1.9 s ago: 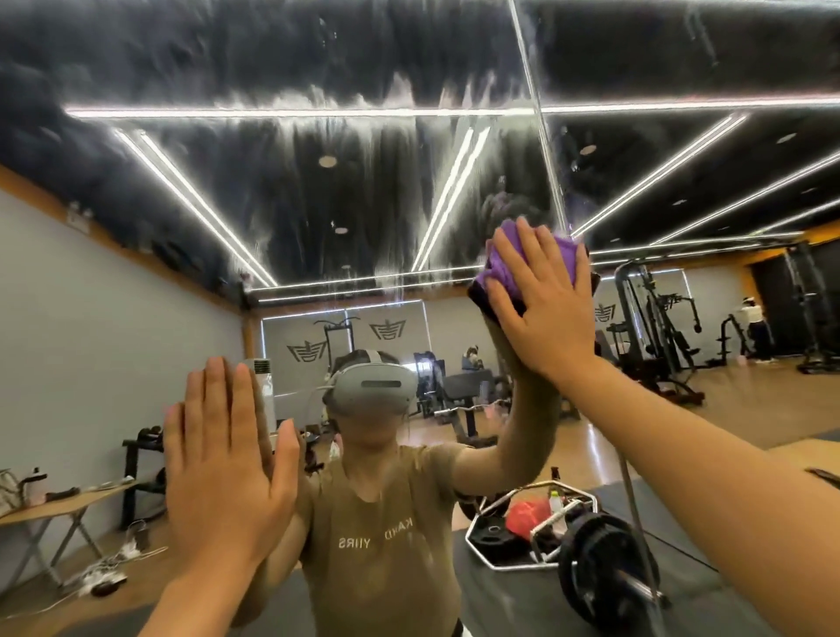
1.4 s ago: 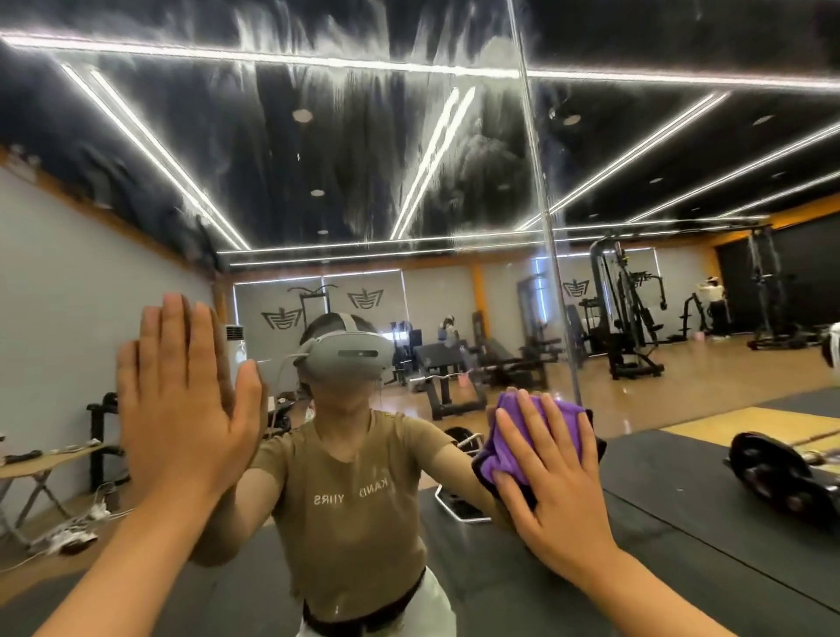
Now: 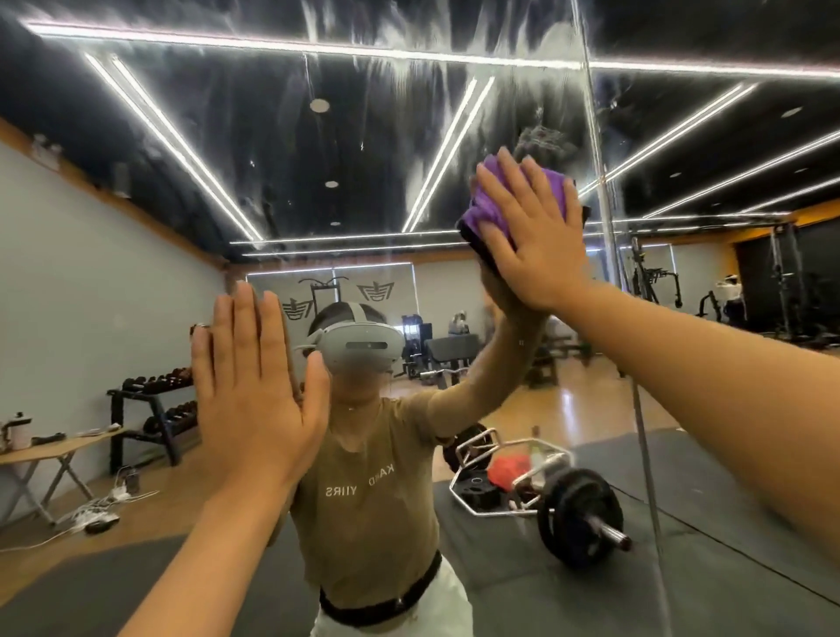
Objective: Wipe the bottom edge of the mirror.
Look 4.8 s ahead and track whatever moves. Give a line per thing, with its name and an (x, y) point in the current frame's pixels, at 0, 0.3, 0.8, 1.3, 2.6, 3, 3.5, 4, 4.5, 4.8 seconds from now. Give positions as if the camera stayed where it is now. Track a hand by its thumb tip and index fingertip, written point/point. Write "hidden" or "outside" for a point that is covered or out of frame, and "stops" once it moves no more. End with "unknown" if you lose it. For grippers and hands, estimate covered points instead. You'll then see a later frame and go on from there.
purple cleaning cloth: (520, 206) (514, 276) (504, 410) (501, 291) (482, 497) (485, 293) (464, 367) (486, 431) (510, 266) (454, 523)
left hand: (308, 353)/(253, 290) (310, 351)/(257, 289) (311, 350)/(255, 288) (311, 350)/(255, 288) (312, 348)/(257, 287) (306, 358)/(261, 289) (305, 359)/(259, 290) (296, 379)/(266, 300) stops
right hand: (483, 219)/(482, 168) (480, 301)/(483, 240) (490, 445)/(456, 397) (470, 314)/(465, 256) (469, 545)/(429, 499) (467, 321)/(436, 271) (434, 398)/(422, 337) (478, 470)/(432, 430) (470, 283)/(475, 225) (448, 572)/(398, 533)

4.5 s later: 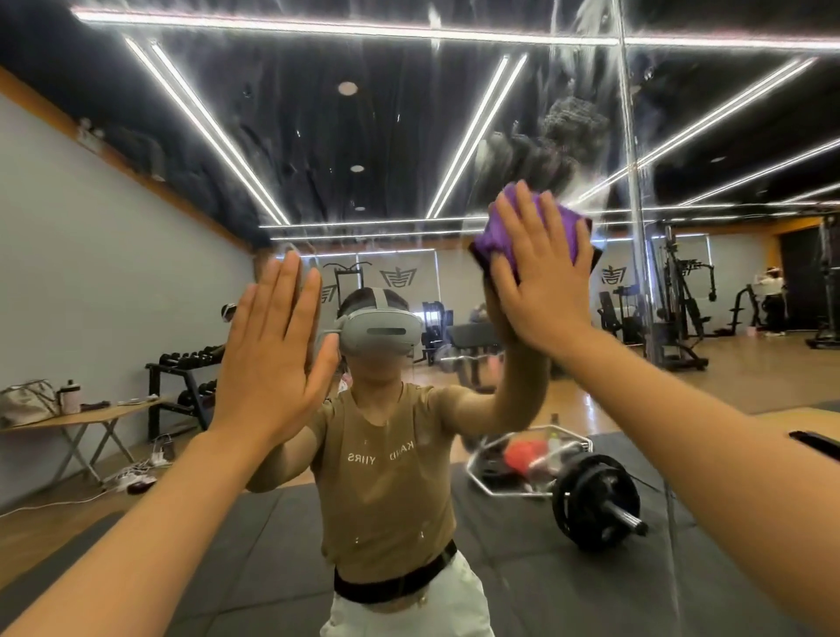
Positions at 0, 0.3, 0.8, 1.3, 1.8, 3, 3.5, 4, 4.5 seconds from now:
purple cleaning cloth: (534, 234) (473, 472) (448, 211) (433, 380) (441, 284) (368, 253) (351, 366) (339, 355) (352, 262)
left hand: (332, 329)/(306, 259) (333, 330)/(306, 261) (332, 330)/(306, 261) (310, 323)/(303, 261) (297, 330)/(298, 270) (254, 362)/(249, 300) (251, 364)/(242, 304) (225, 398)/(226, 338) (221, 400)/(222, 339)
right hand: (495, 250)/(502, 194) (466, 515)/(421, 477) (427, 240)/(403, 193) (410, 415)/(393, 362) (432, 319)/(391, 283) (348, 287)/(319, 243) (318, 404)/(308, 339) (317, 398)/(283, 350) (308, 286)/(313, 225)

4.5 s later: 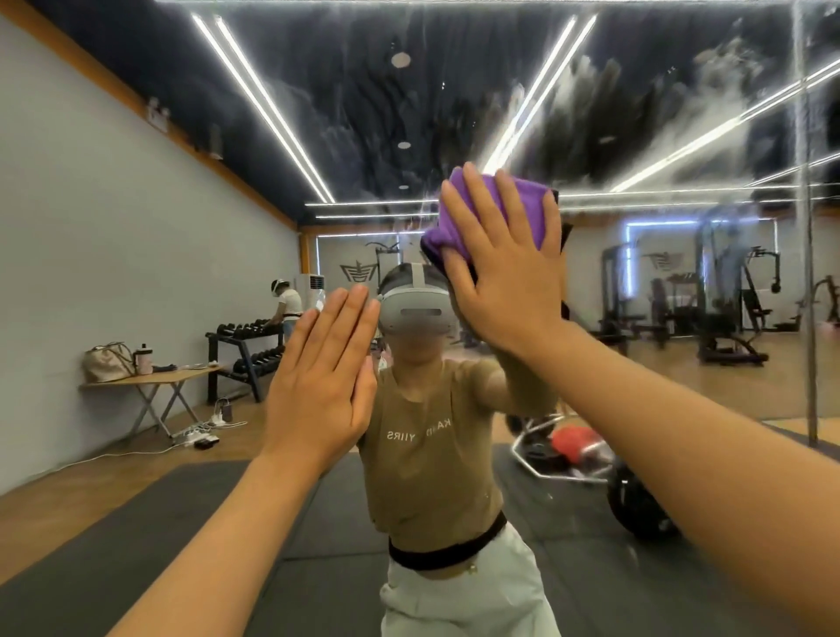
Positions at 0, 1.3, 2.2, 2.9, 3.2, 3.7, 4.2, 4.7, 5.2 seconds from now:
purple cleaning cloth: (493, 219) (486, 408) (485, 291) (490, 440) (506, 255) (528, 562) (533, 326) (538, 494) (541, 459)
left hand: (363, 352)/(363, 294) (365, 354)/(363, 295) (362, 353)/(363, 295) (388, 411)/(362, 346) (386, 413)/(363, 350) (393, 414)/(361, 353) (402, 420)/(361, 357) stops
right hand: (450, 243)/(454, 182) (451, 442)/(448, 377) (445, 316)/(450, 256) (456, 475)/(442, 415) (460, 278)/(467, 220) (494, 592)/(488, 528) (494, 342)/(499, 289) (497, 518)/(507, 452) (504, 475)/(528, 414)

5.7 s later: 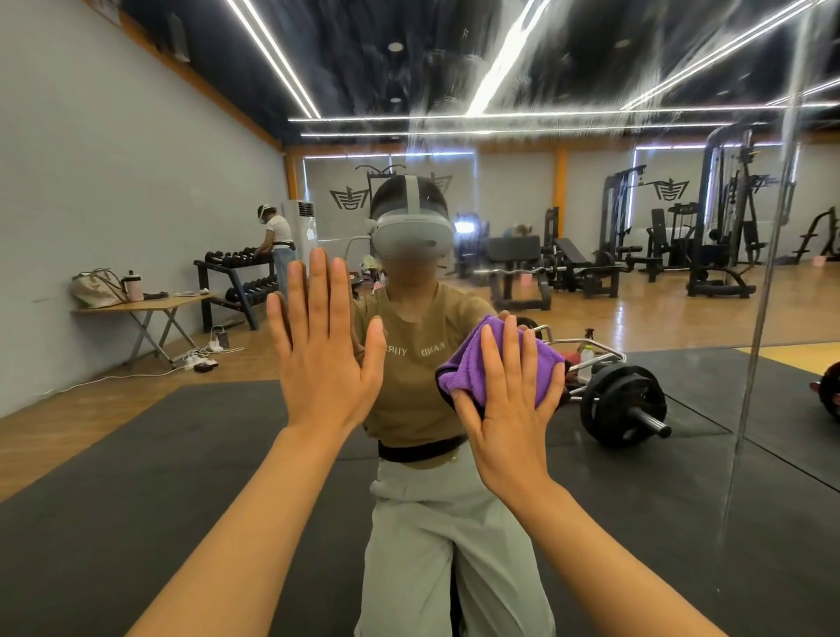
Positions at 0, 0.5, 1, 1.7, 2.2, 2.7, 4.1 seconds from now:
purple cleaning cloth: (501, 361) (501, 363) (495, 429) (544, 360) (545, 415) (556, 435) (640, 453)
left hand: (369, 316)/(326, 258) (370, 317)/(327, 259) (369, 316)/(328, 260) (369, 318)/(324, 259) (388, 340)/(339, 290) (390, 342)/(341, 291) (458, 359)/(342, 294)
right hand: (458, 379)/(490, 322) (465, 380)/(490, 326) (449, 453)/(465, 392) (510, 375)/(512, 322) (514, 434)/(501, 386) (524, 459)/(515, 408) (611, 469)/(595, 421)

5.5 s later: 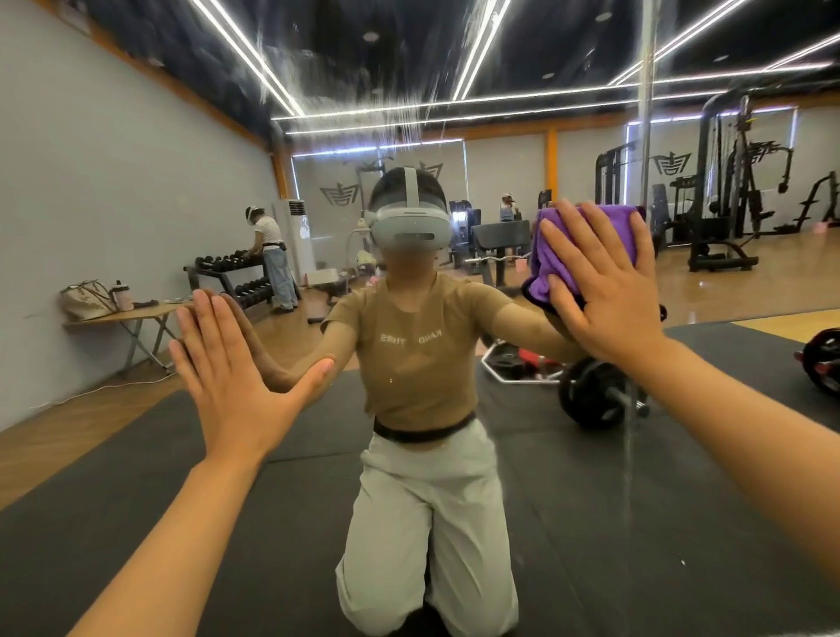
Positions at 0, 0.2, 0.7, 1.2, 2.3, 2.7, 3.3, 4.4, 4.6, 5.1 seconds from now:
purple cleaning cloth: (585, 253) (586, 321) (581, 468) (590, 275) (584, 348) (587, 485) (593, 490) outside outside (568, 465)
left hand: (327, 358)/(210, 293) (327, 355)/(210, 292) (329, 354)/(212, 290) (332, 356)/(212, 291) (325, 359)/(224, 300) (338, 440)/(293, 386) (346, 448)/(295, 405) (316, 449)/(268, 413) (275, 437)/(226, 421) (318, 435)/(270, 402)
right hand: (556, 267)/(555, 212) (552, 338)/(558, 285) (558, 484)/(543, 434) (562, 278)/(592, 231) (556, 356)/(573, 307) (560, 495)/(565, 449) (564, 499)/(575, 453) outside/(560, 603) outside/(560, 602) (532, 474)/(553, 434)

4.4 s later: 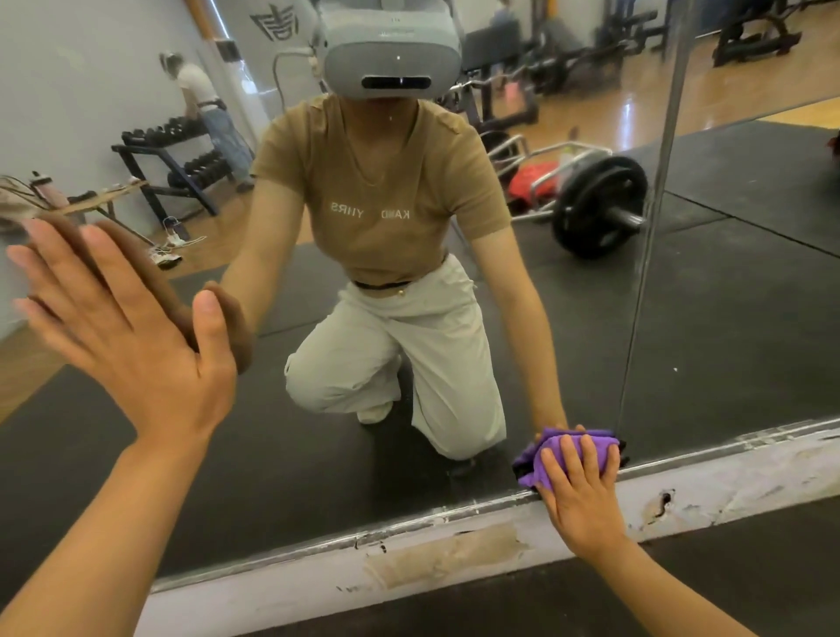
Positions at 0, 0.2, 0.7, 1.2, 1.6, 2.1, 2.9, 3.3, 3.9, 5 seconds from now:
purple cleaning cloth: (570, 458) (571, 459) (552, 259) (544, 443) (547, 470) (508, 313) (512, 480) (486, 361) (502, 475) (446, 187)
left hand: (184, 294)/(96, 253) (140, 290)/(66, 279) (183, 276)/(77, 233) (184, 282)/(75, 235) (188, 284)/(81, 237) (192, 287)/(85, 233) (194, 291)/(91, 237) (195, 286)/(94, 234) (196, 284)/(92, 233) (202, 283)/(98, 228)
right hand: (542, 470)/(544, 428) (541, 472)/(544, 427) (500, 284)/(528, 215) (512, 460)/(508, 418) (531, 484)/(511, 447) (462, 341)/(462, 280) (495, 496)/(476, 457) (452, 385)/(437, 338) (488, 495)/(461, 460) (388, 229)/(392, 142)

